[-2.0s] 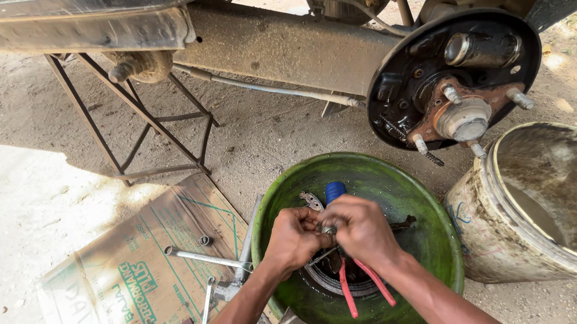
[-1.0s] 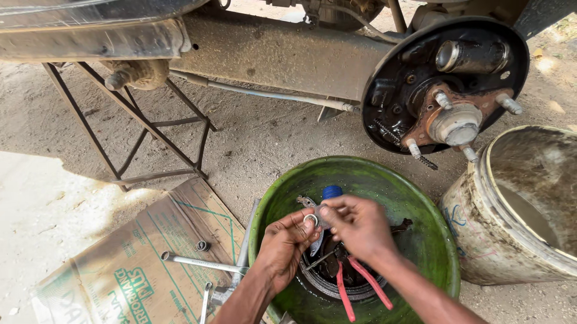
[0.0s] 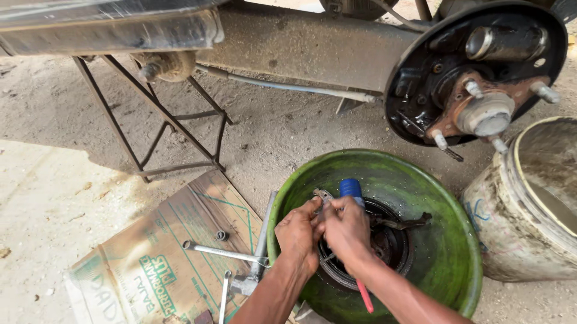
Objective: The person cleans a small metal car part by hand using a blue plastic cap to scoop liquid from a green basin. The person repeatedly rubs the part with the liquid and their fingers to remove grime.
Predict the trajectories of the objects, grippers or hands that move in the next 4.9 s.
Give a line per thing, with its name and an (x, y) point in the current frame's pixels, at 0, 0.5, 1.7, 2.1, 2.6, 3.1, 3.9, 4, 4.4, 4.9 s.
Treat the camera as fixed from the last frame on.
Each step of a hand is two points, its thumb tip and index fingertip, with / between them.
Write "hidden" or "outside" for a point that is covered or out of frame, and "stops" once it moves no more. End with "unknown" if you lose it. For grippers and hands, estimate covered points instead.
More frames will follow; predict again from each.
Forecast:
small metal cylindrical piston: hidden hidden (320, 216) (317, 204) (308, 212) (316, 223) (320, 226) (318, 223) (315, 226) (324, 224)
left hand: (316, 201)/(315, 204) (315, 198)/(308, 207) (317, 207)/(319, 209) (312, 204)/(312, 199) (319, 221)/(317, 205) (328, 234)/(316, 227) (332, 235)/(323, 230) (334, 232)/(326, 227) (329, 233)/(318, 232) (329, 233)/(321, 228)
right hand: (327, 205)/(327, 208) (328, 202)/(327, 205) (328, 204)/(327, 208) (324, 210)/(324, 214) (331, 203)/(328, 202) (319, 215)/(320, 213) (321, 213)/(314, 217) (322, 211)/(315, 214) (318, 218)/(315, 214) (326, 207)/(325, 211)

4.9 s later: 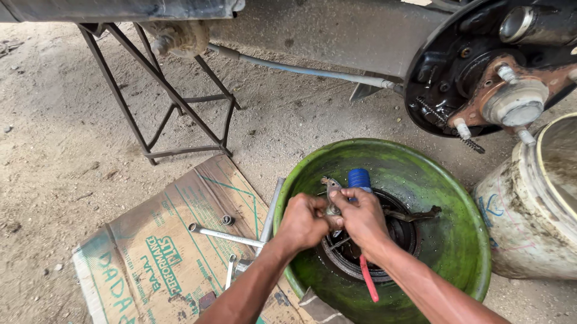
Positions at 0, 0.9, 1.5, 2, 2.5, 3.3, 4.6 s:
small piece of sandpaper: (333, 195) (337, 201) (340, 202) (335, 200) (337, 203) (347, 199) (339, 210)
left hand: (336, 220)/(328, 215) (332, 219)/(328, 207) (342, 217)/(337, 207) (338, 222)/(331, 213) (339, 219)/(332, 210) (340, 217)/(337, 204) (331, 225)/(327, 216)
right hand: (334, 194)/(333, 198) (343, 194)/(337, 203) (338, 201)/(335, 204) (331, 199)/(327, 202) (334, 200)/(333, 206) (353, 194)/(347, 203) (342, 205)/(340, 207)

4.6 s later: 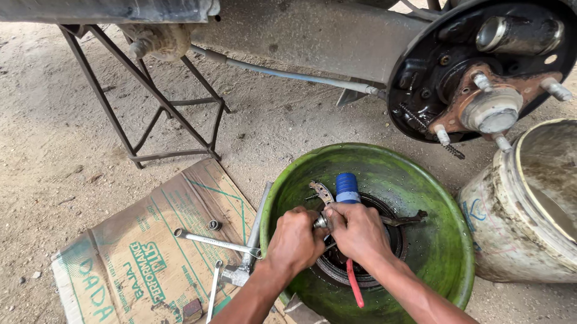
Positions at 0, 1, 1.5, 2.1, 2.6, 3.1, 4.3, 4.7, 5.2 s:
small metal cylindrical piston: (320, 222) (320, 226) (302, 206) (300, 211) (303, 216) (304, 201) (315, 202) (322, 201) (332, 200)
blue plastic cap: (347, 188) (347, 188) (347, 188) (348, 194) (377, 200) (571, 172) hidden (537, 161) (553, 144)
left hand: (317, 231)/(314, 222) (316, 232)/(309, 226) (314, 213)/(304, 205) (301, 214)/(305, 211) (298, 210)/(307, 208) (301, 194)/(309, 192) (310, 192)/(320, 193) (320, 192)/(322, 190) (330, 193)/(338, 194)
right hand: (329, 211)/(327, 213) (330, 216)/(327, 215) (333, 207)/(331, 210) (338, 221)/(349, 182) (372, 222)/(381, 184) (470, 194)/(486, 189) (516, 188)/(541, 189) (530, 172)/(559, 174) (569, 128)/outside

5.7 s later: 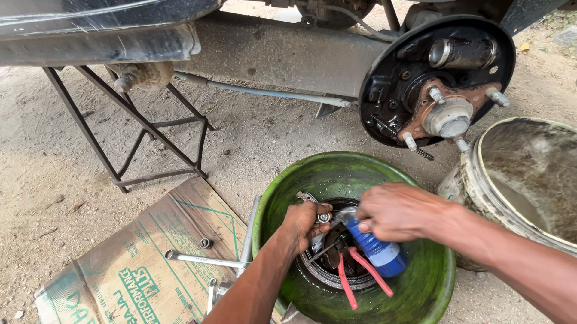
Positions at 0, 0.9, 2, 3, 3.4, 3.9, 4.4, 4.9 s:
small metal cylindrical piston: (324, 217) (311, 231) (300, 229) hidden hidden hidden (288, 207) (186, 243)
blue plastic cap: (379, 248) (369, 243) (335, 222) (344, 204) (336, 212) (341, 207) (337, 201) (314, 201)
left hand: (326, 208)/(331, 208) (310, 220)/(318, 217) (306, 219)/(306, 209) (300, 215)/(306, 203) (311, 212)/(316, 195) (308, 212)/(313, 201) (290, 211)/(296, 207) (191, 246)/(189, 228)
right hand: (373, 223)/(376, 228) (342, 231)/(355, 223) (339, 242)/(350, 227) (343, 209)/(358, 201) (333, 216)/(350, 207) (336, 211)/(353, 201) (333, 205)/(348, 199) (312, 207)/(324, 199)

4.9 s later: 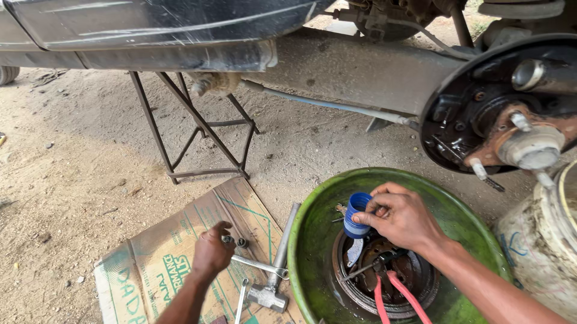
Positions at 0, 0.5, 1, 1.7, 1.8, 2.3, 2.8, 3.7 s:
blue plastic cap: (359, 214) (379, 215) (384, 208) (395, 206) (398, 206) (396, 198) (397, 203) (411, 274)
curved metal brake shoe: (355, 245) (355, 245) (355, 245) (358, 219) (348, 216) (325, 233) (330, 237) hidden
left hand: (230, 242)/(230, 225) (239, 251)/(238, 237) (259, 225)/(256, 213) (364, 230)/(338, 211) (349, 222)/(331, 217) (323, 209)/(329, 213) (388, 261)/(369, 254) (339, 218)/(342, 225)
right hand: (357, 221)/(370, 214) (375, 221)/(390, 215) (382, 211)/(396, 207) (394, 206)/(406, 204) (397, 204)/(409, 202) (394, 203)/(403, 198) (396, 204)/(407, 199) (369, 245)/(369, 246)

